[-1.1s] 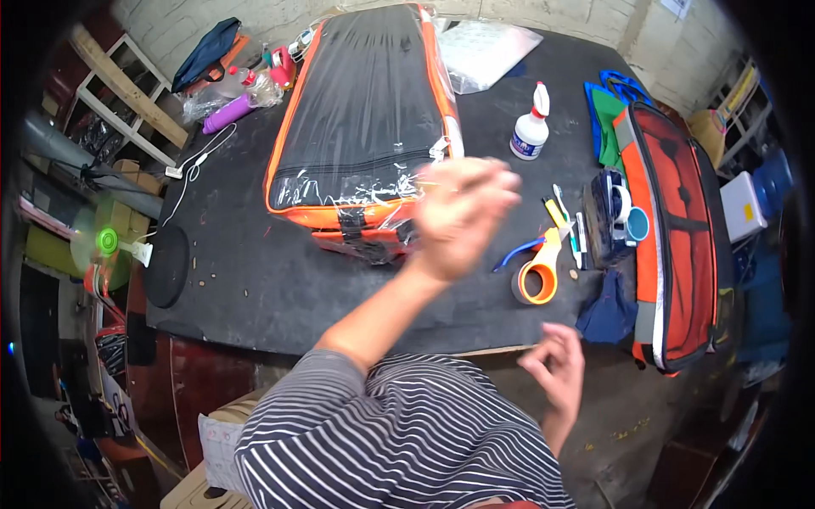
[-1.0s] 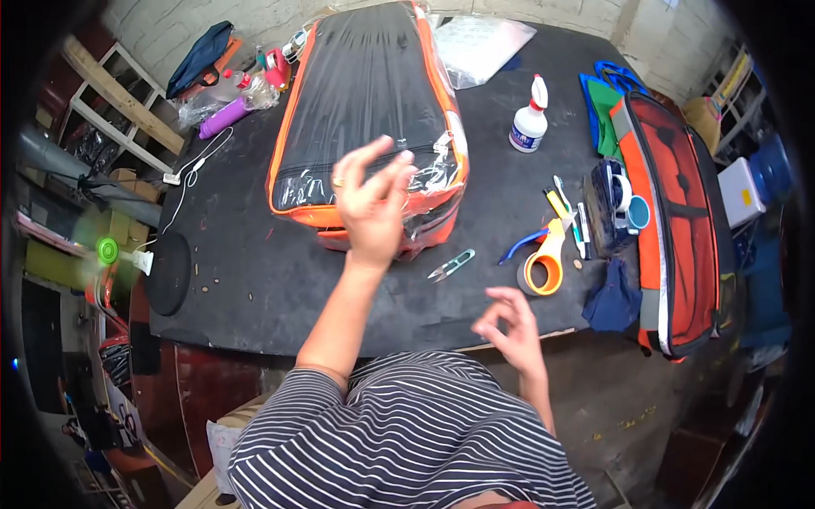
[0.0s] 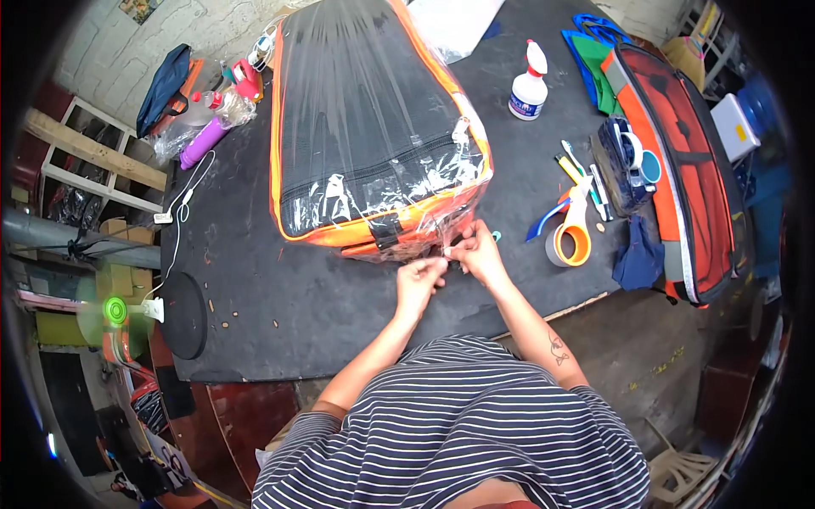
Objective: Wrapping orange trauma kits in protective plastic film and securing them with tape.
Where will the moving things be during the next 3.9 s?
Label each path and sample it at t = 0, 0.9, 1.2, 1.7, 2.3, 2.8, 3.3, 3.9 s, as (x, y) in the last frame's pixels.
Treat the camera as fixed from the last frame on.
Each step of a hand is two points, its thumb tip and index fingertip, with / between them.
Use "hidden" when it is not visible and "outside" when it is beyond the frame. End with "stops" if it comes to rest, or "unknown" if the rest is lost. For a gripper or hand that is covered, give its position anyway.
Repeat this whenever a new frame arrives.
small green thread snips: (494, 237) (494, 237) (494, 237) (494, 237) (494, 237) (494, 237) (489, 249) (483, 261)
left hand: (441, 263)/(444, 262) (419, 264)/(428, 254) (420, 248)/(416, 234) (415, 225)/(411, 217) (398, 187)/(385, 159) (380, 147)/(372, 123) (421, 216)/(422, 164) (424, 220)/(430, 178)
right hand: (447, 250)/(465, 233) (444, 259)/(436, 246) (457, 242)/(457, 236) (437, 220)/(446, 225) (462, 235)/(457, 226) (469, 236)/(468, 231) (435, 217)/(442, 223) (491, 261)/(484, 249)

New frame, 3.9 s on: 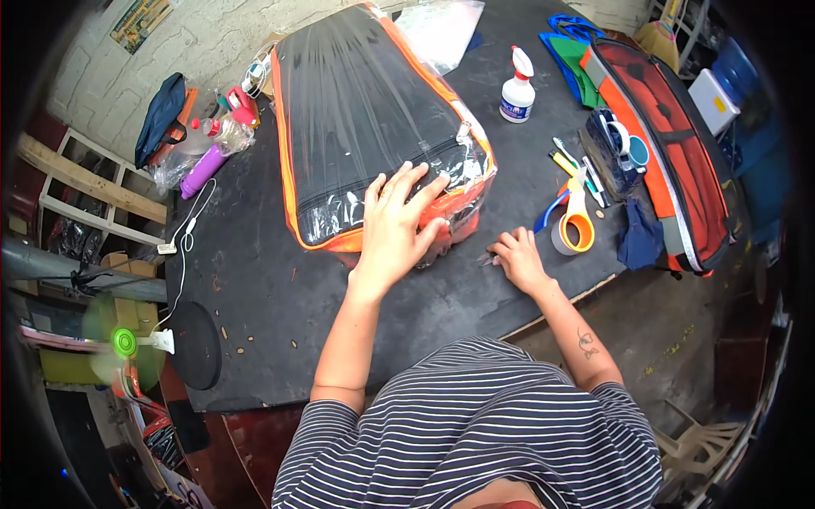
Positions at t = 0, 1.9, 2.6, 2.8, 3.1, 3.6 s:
small green thread snips: (494, 260) hidden (495, 251) (504, 257) (516, 264) (516, 264)
left hand: (439, 221)/(442, 180) (434, 219)/(441, 182) (447, 221)/(441, 175) (441, 203)/(434, 172) (284, 206)/(285, 178) (259, 182)/(270, 171)
right hand: (501, 259)/(492, 248) (460, 219)/(468, 213) (467, 253)/(495, 247) (487, 263)/(502, 245) (445, 295)/(429, 284) (520, 145)/(511, 135)

